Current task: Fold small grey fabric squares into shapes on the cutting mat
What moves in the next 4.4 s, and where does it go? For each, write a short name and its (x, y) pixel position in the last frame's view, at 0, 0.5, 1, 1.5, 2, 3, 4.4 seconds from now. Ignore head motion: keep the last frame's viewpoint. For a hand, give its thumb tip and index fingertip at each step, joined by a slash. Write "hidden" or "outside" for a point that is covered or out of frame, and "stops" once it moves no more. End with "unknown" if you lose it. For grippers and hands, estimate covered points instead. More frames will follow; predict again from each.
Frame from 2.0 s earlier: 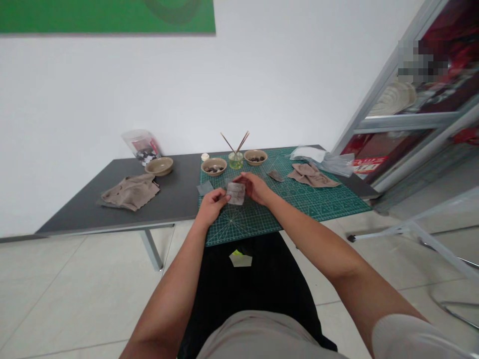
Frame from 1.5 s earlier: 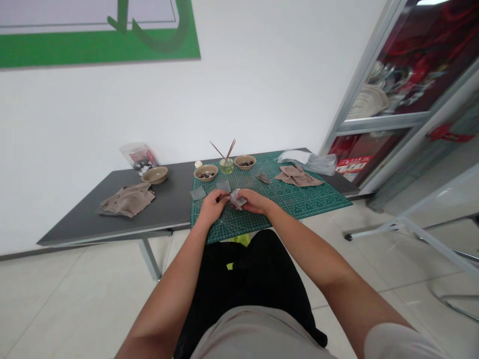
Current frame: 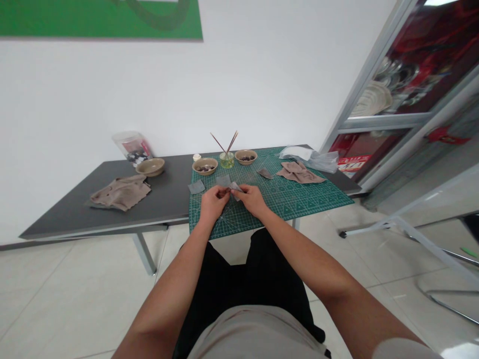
right hand: (233, 190)/(233, 196) (233, 190)/(237, 199) (233, 190)/(237, 198) (233, 190)/(237, 198) (233, 191)/(236, 198) (233, 190)/(231, 191) (240, 184)/(245, 181)

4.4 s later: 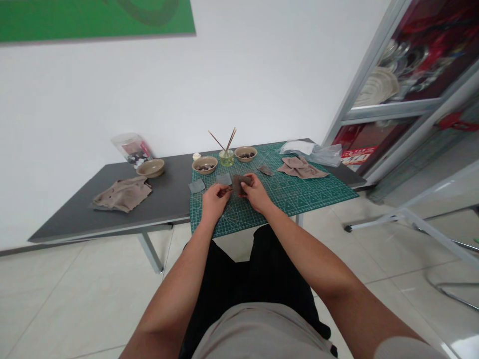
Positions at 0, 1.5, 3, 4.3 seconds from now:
right hand: (240, 182)/(245, 179) (229, 191)/(233, 192) (228, 192)/(231, 189) (232, 191)/(232, 192)

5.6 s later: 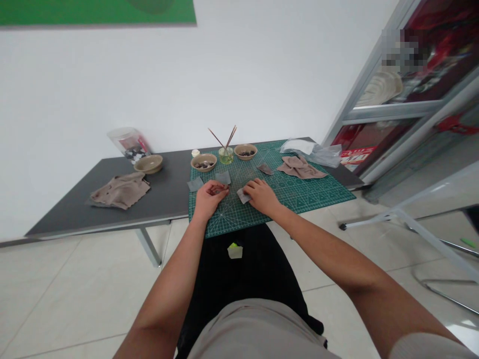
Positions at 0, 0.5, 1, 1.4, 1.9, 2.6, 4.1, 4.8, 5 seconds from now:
left hand: (229, 192)/(222, 189) (232, 195)/(232, 193) (235, 198)/(237, 192) (230, 198)/(236, 185) (230, 199)/(237, 189) (230, 199)/(236, 192) (232, 195)/(235, 192) (231, 193)/(230, 191) (229, 191)/(228, 189)
right hand: (248, 197)/(244, 195) (233, 194)/(234, 191) (242, 199)/(237, 197) (238, 200)/(236, 200) (240, 199)/(237, 200) (239, 198)/(236, 199) (238, 198)/(236, 185) (238, 198)/(238, 191) (241, 189)/(242, 183)

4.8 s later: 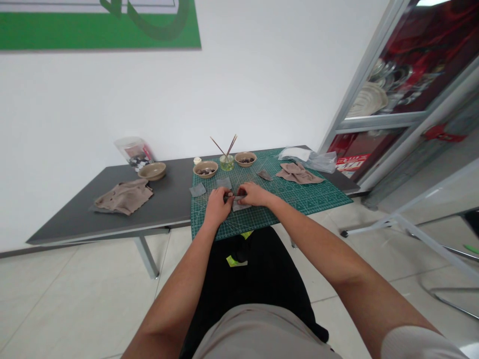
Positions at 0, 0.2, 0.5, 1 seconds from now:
grey-brown fabric square: (240, 202) (242, 194) (249, 187) (253, 169)
right hand: (239, 203)/(239, 196) (242, 194)/(243, 188) (247, 191)/(248, 181) (255, 172)/(252, 167)

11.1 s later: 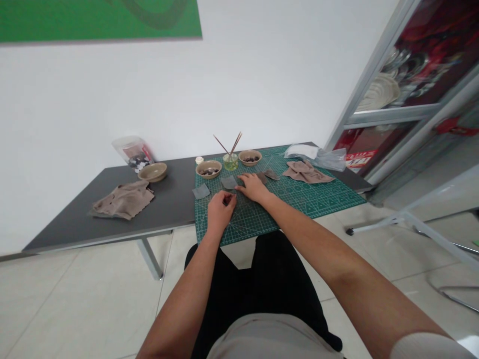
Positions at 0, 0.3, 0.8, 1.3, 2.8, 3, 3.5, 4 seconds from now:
grey fabric square: (229, 182) (229, 182) (229, 182) (229, 182) (239, 191) stops
right hand: (236, 186)/(238, 178) (243, 183)/(243, 180) (249, 181)/(249, 180) (236, 183)/(235, 176) (237, 194)/(238, 194) stops

